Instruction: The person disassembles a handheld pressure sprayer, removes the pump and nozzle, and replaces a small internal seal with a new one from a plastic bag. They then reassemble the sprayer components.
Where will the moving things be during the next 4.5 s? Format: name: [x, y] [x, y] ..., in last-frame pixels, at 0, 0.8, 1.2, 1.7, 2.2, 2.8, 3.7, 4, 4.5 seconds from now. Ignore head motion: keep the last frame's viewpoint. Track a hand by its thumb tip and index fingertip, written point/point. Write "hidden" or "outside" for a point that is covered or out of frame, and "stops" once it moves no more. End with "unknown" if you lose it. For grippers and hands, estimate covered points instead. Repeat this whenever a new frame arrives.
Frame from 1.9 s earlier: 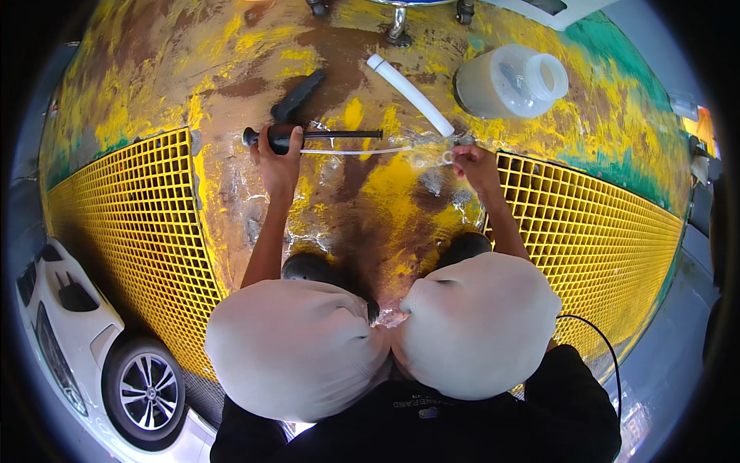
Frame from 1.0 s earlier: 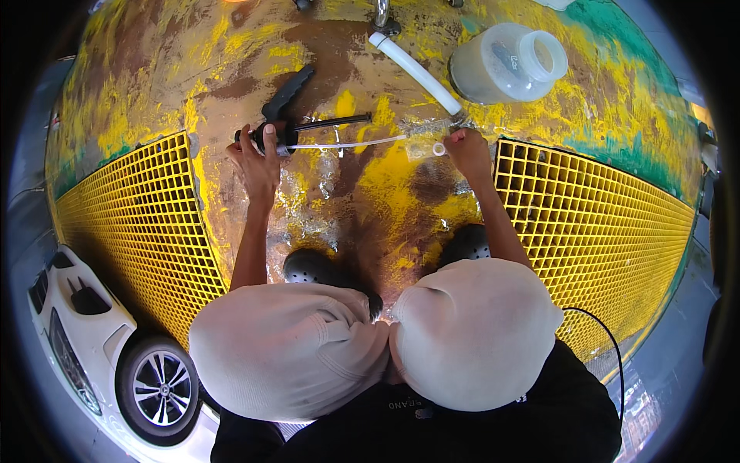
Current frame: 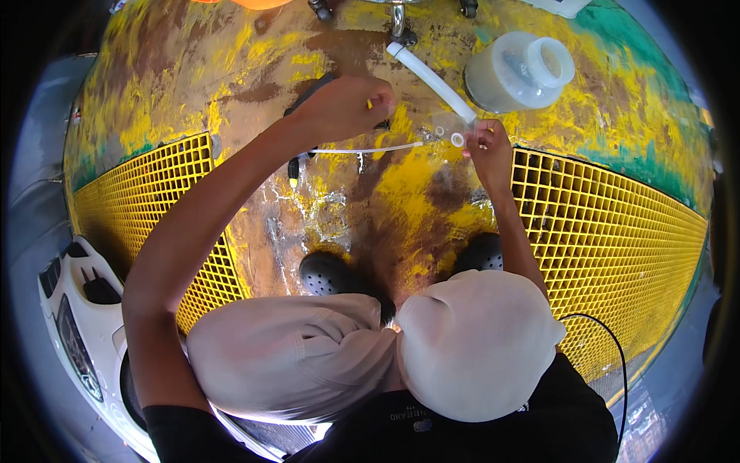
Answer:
small clear plastic bag of seals: [449, 131] [467, 132] [458, 139] [455, 165] [448, 143] [466, 121] [513, 99] stops
white sealing ring: [458, 139] [420, 118] [399, 108] stops
left hand: [392, 108]/[390, 102] [425, 102]/[428, 96] [456, 141]/[454, 136] [452, 162]/[446, 165] [448, 164]/[440, 164] [453, 143]/[456, 141] [489, 139]/[497, 135] stops
right hand: [467, 134]/[474, 128] [474, 128]/[470, 127] [468, 132]/[459, 130] [456, 163]/[450, 159] [450, 163]/[447, 162] [464, 147]/[454, 138] [508, 143]/[504, 125] [504, 147]/[502, 127] [502, 146]/[504, 127]

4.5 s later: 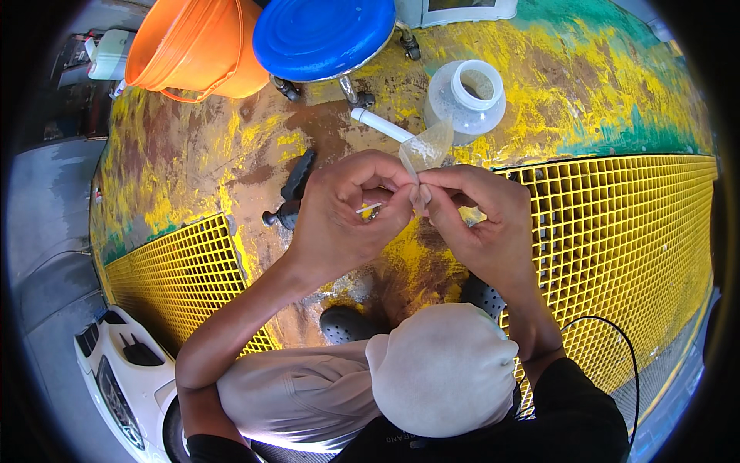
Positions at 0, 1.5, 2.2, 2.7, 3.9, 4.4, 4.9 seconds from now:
small clear plastic bag of seals: [425, 149] [408, 175] [406, 185] [404, 185] [386, 160] [387, 175] [388, 174]
left hand: [411, 197]/[413, 192] [396, 206]/[402, 183] [396, 210]/[394, 205] [394, 208]/[385, 196] [379, 174]/[388, 151] [385, 190]/[398, 175] [394, 185]/[395, 183]
right hand: [425, 194]/[422, 177] [407, 190]/[401, 186] [407, 199]/[402, 196] [396, 198]/[395, 196] [432, 166]/[433, 153] [418, 175]/[413, 172] [411, 173]/[412, 166]

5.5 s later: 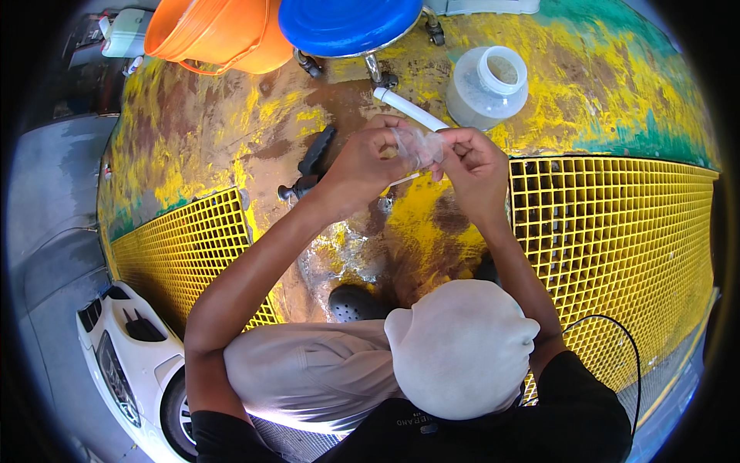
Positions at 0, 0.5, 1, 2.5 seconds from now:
small clear plastic bag of seals: [419, 148] [415, 139] [410, 115] [394, 163]
left hand: [423, 156]/[421, 157] [423, 160]/[429, 139] [397, 136]/[404, 130] [385, 178]/[385, 165]
right hand: [435, 147]/[435, 142] [434, 133]/[434, 129] [439, 119]/[436, 122] [403, 157]/[406, 157]

